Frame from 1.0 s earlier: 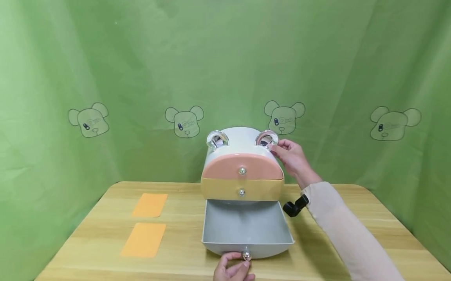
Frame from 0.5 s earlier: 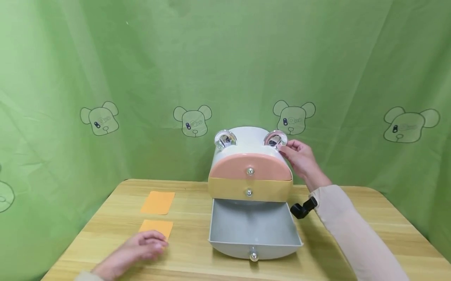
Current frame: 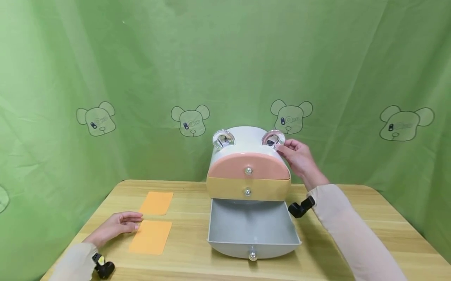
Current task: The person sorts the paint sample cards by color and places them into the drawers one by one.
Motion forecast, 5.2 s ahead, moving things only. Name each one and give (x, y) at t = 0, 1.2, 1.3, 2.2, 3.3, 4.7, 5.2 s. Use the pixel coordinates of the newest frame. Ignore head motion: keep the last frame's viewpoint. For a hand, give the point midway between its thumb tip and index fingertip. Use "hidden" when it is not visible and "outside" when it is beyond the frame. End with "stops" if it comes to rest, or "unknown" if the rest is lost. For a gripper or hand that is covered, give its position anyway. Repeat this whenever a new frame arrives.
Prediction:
orange paint sample card: (151, 237) (153, 239) (153, 239) (209, 211) (254, 232) stops
orange paint sample card: (156, 203) (156, 203) (156, 203) (156, 203) (156, 203) (157, 206) (175, 200)
left hand: (153, 219) (156, 229) (155, 228) (206, 192) (159, 193) (160, 197) (178, 187)

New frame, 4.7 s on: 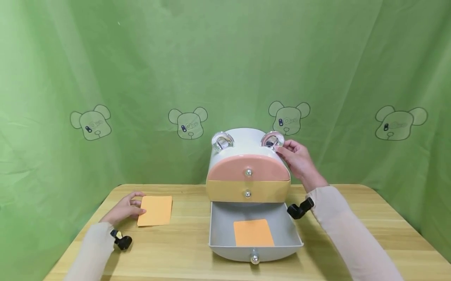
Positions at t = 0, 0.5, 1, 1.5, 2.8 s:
gray drawer with silver knob: (255, 234) (255, 234) (255, 234) (255, 234) (247, 216)
orange paint sample card: (155, 211) (175, 204) (223, 221) (237, 235) hidden
left hand: (158, 201) (177, 190) (220, 202) (235, 224) (260, 222)

